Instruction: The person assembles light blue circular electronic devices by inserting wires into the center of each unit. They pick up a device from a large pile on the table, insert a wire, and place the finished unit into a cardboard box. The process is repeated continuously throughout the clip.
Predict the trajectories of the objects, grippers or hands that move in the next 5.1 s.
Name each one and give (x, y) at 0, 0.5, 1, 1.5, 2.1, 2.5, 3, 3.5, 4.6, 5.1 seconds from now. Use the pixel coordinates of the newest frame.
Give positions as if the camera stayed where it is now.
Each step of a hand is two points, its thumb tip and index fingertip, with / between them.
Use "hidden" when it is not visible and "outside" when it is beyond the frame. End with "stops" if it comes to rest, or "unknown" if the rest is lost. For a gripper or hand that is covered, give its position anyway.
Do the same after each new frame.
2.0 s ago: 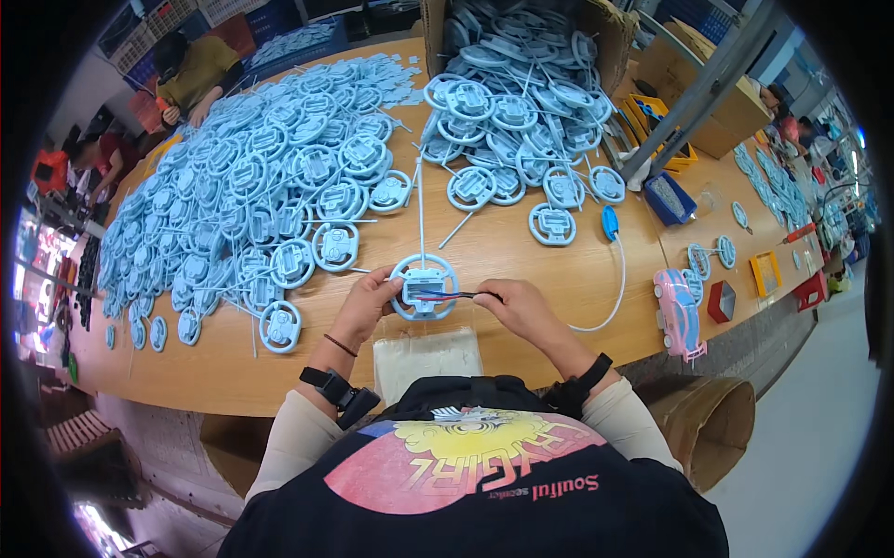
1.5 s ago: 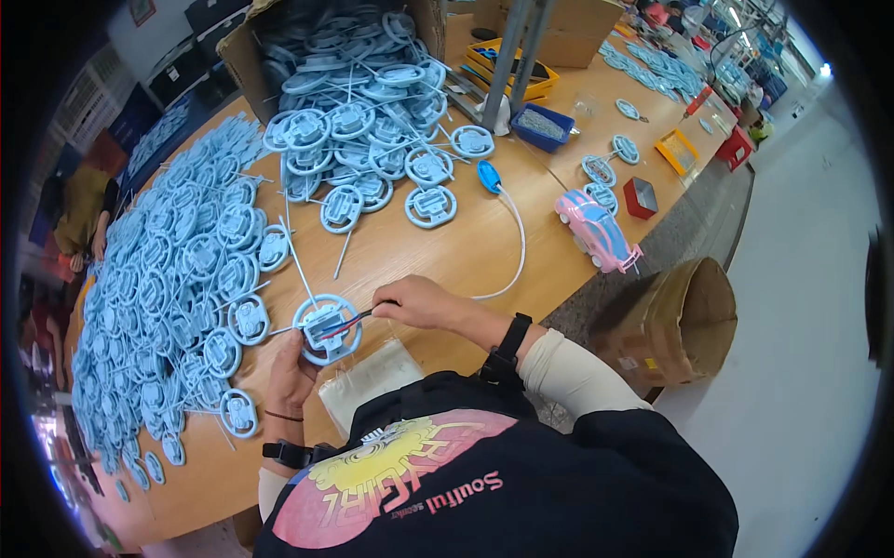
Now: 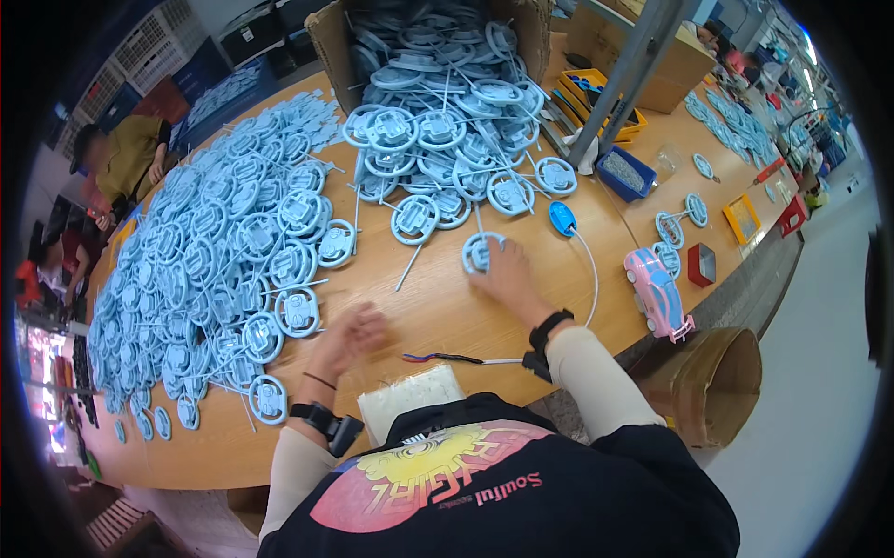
test cable with red and blue wire tips: (454, 359) (446, 357) (427, 336) (431, 336) (420, 344) (423, 366) (442, 370) (442, 370) (435, 344) (425, 350)
light blue steering-wheel remote: (485, 255) (381, 328) (382, 334) (389, 335) (381, 339) (310, 323) hidden hidden hidden hidden
light blue steering-wheel remote: (415, 219) (415, 219) (415, 219) (415, 219) (415, 219) (415, 219) (407, 223) (393, 315) (394, 338) (386, 343)
left hand: (355, 305)/(373, 306) (359, 324)/(370, 317) (359, 331)/(369, 324) (362, 329)/(374, 321) (349, 333)/(373, 323) (283, 312)/(299, 307) (325, 317)/(342, 312) (380, 316)/(396, 313) (370, 338)/(378, 326) (355, 335)/(379, 324)
right hand: (474, 273)/(493, 239) (460, 365)/(463, 352) (443, 337)/(451, 334) (444, 337)/(451, 335) (434, 346)/(439, 345) (437, 366)/(446, 367) (405, 243)/(405, 209) (395, 325)/(404, 296) (445, 345)/(449, 341) (438, 355)/(438, 351)

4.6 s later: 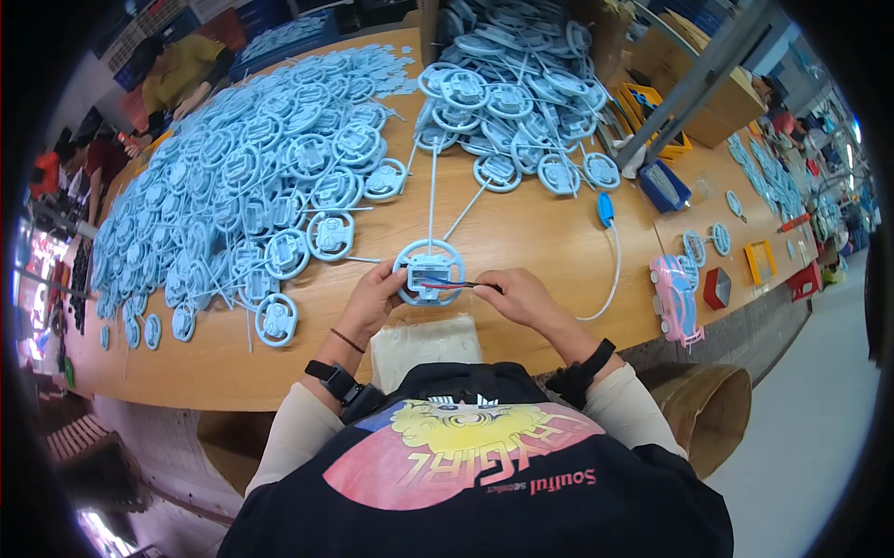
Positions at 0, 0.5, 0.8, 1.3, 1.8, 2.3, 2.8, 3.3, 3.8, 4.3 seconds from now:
test cable with red and blue wire tips: (469, 285) (460, 288) (457, 294) (479, 320) (479, 320) (470, 334) (489, 290) (487, 290) (468, 290) (484, 332)
light blue steering-wheel remote: (429, 273) (421, 275) (408, 283) hidden hidden hidden hidden hidden hidden hidden
light blue steering-wheel remote: (497, 172) (497, 172) (497, 172) (497, 172) (414, 241) (407, 281) (441, 276) (437, 279) (424, 279) (254, 121)
left hand: (403, 270)/(412, 262) (390, 263)/(414, 260) (386, 266)/(404, 267) (322, 209)/(343, 207) (436, 253)/(419, 219) (385, 276)/(397, 269) (418, 272)/(425, 264) (415, 263)/(429, 259) (403, 263)/(426, 265) (277, 194)/(296, 192)
right hand: (477, 289)/(480, 289) (469, 298)/(468, 296) (464, 304)/(467, 306) (468, 227)/(467, 221) (413, 206)/(424, 205) (481, 343)/(484, 331) (501, 296)/(503, 292) (491, 301)/(491, 296) (479, 301)/(477, 299) (479, 264)/(480, 260)

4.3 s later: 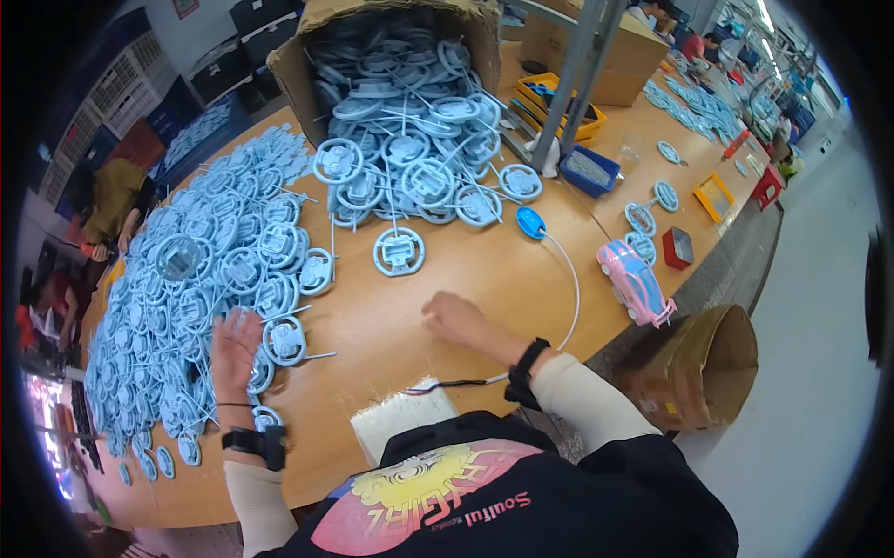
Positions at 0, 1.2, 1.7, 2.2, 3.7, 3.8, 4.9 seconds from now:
test cable with red and blue wire tips: (455, 384) (447, 376) (410, 350) (409, 350) (442, 374) stops
light blue steering-wheel remote: (398, 252) (407, 392) (350, 362) (377, 342) hidden hidden hidden
left hand: (224, 319)/(240, 310) (374, 386)/(385, 384) (321, 379)/(331, 372) (341, 350)/(348, 336) (145, 290)/(142, 269) (139, 293)/(136, 271) (343, 428)/(346, 391)
right hand: (429, 323)/(430, 317) (450, 381)/(452, 370) (425, 344)/(427, 341) (425, 348)/(433, 343) (448, 381)/(444, 371) (449, 381)/(444, 370) (455, 369)/(453, 361)

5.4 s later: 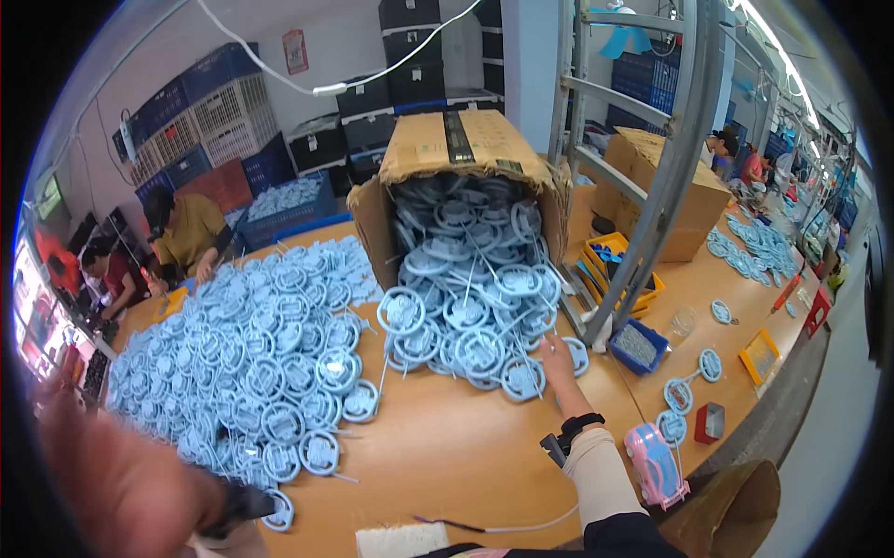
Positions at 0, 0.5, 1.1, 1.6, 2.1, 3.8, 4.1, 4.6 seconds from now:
test cable with red and blue wire tips: (462, 526) (462, 526) (462, 526) (462, 526) (462, 526) (438, 507) (427, 508) (445, 509)
bunch of light blue steering-wheel remotes: (472, 332) (484, 339) (473, 369) (475, 376) stops
light blue steering-wheel remote: hidden hidden (441, 383) (412, 422) (410, 490) (409, 494) (396, 498) (334, 451)
left hand: (152, 420)/(155, 335) (404, 311)/(397, 310) (432, 386)/(423, 375) (398, 425)/(403, 428) (401, 515)/(392, 490) (383, 491)/(394, 486) (373, 487)/(397, 484) (315, 442)/(331, 441)
right hand: (549, 343)/(560, 339) (532, 332)/(547, 331) (503, 361)/(507, 358) (513, 399)/(519, 391) (428, 485)/(421, 470) (444, 512)/(451, 507) (436, 511)/(443, 506) (447, 514)/(456, 510)

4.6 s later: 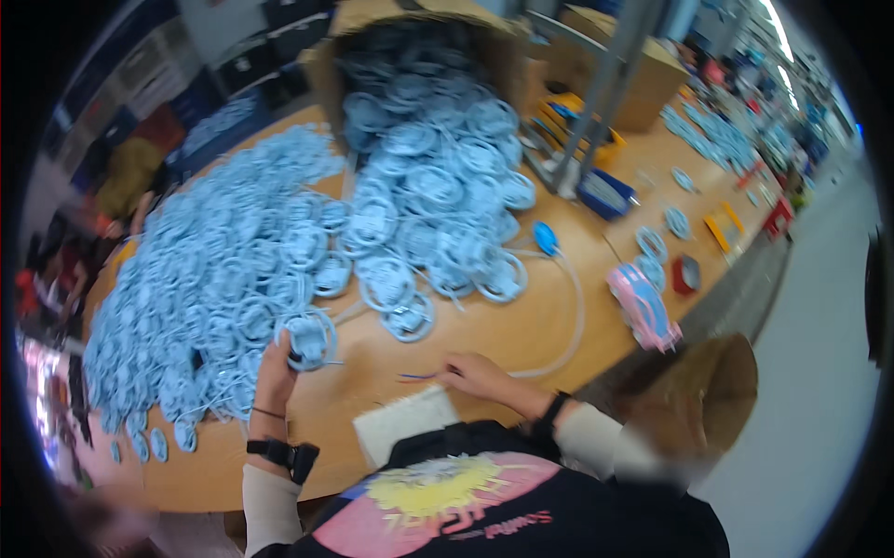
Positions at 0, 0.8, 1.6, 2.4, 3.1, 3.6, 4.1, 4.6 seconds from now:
test cable with red and blue wire tips: (436, 374) (462, 392) (436, 351) (446, 351) (429, 368) (424, 360) (447, 370) (454, 357)
light blue steering-wheel remote: hidden hidden (318, 311) (408, 341) (394, 358) (394, 344) (221, 236) hidden
left hand: (283, 332)/(300, 329) (339, 237)/(345, 208) (288, 313)/(306, 313) (381, 344)/(391, 336) (366, 349)/(393, 343) (363, 334)/(377, 326) (263, 275)/(284, 266) (376, 297)/(376, 301)
right hand: (440, 379)/(447, 373) (459, 393)/(468, 388) (442, 354)/(453, 353) (454, 354)/(464, 349) (437, 372)/(446, 367) (433, 365)/(443, 362) (452, 374)/(461, 371) (460, 363)/(465, 356)

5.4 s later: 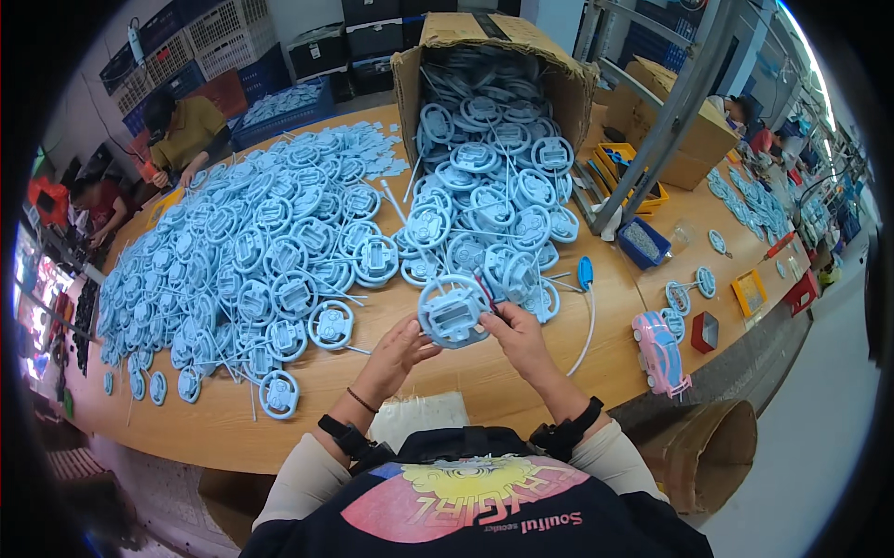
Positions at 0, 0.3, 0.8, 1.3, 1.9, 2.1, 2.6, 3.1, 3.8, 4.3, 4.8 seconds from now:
test cable with red and blue wire tips: (494, 306) (472, 331) (469, 345) (464, 361) (473, 362) (477, 367) (474, 368) (456, 363) (463, 373) (475, 368) (481, 363)
light blue steering-wheel remote: (454, 311) (429, 315) (440, 330) (438, 348) (344, 254) hidden hidden hidden hidden hidden hidden
light blue steering-wheel remote: (445, 319) (445, 319) (445, 319) (445, 319) (445, 319) (445, 319) (433, 348) (425, 348) (435, 358) (328, 206) hidden
left hand: (416, 321)/(433, 313) (401, 317)/(414, 311) (408, 327)/(419, 321) (406, 333)/(428, 333) (318, 264)/(344, 258) (405, 289)/(404, 291) (431, 344)/(429, 338) (403, 341)/(410, 334) (407, 342)/(430, 345) (328, 230)/(347, 224) (408, 241)/(410, 225)
right hand: (484, 316)/(484, 324) (480, 335)/(489, 332) (475, 351)/(486, 345) (473, 366)/(480, 359) (477, 366)/(486, 365) (482, 370)/(492, 370) (482, 372)/(491, 372) (465, 366)/(476, 364) (471, 377)/(480, 372) (482, 371)/(492, 371) (488, 366)/(496, 368)

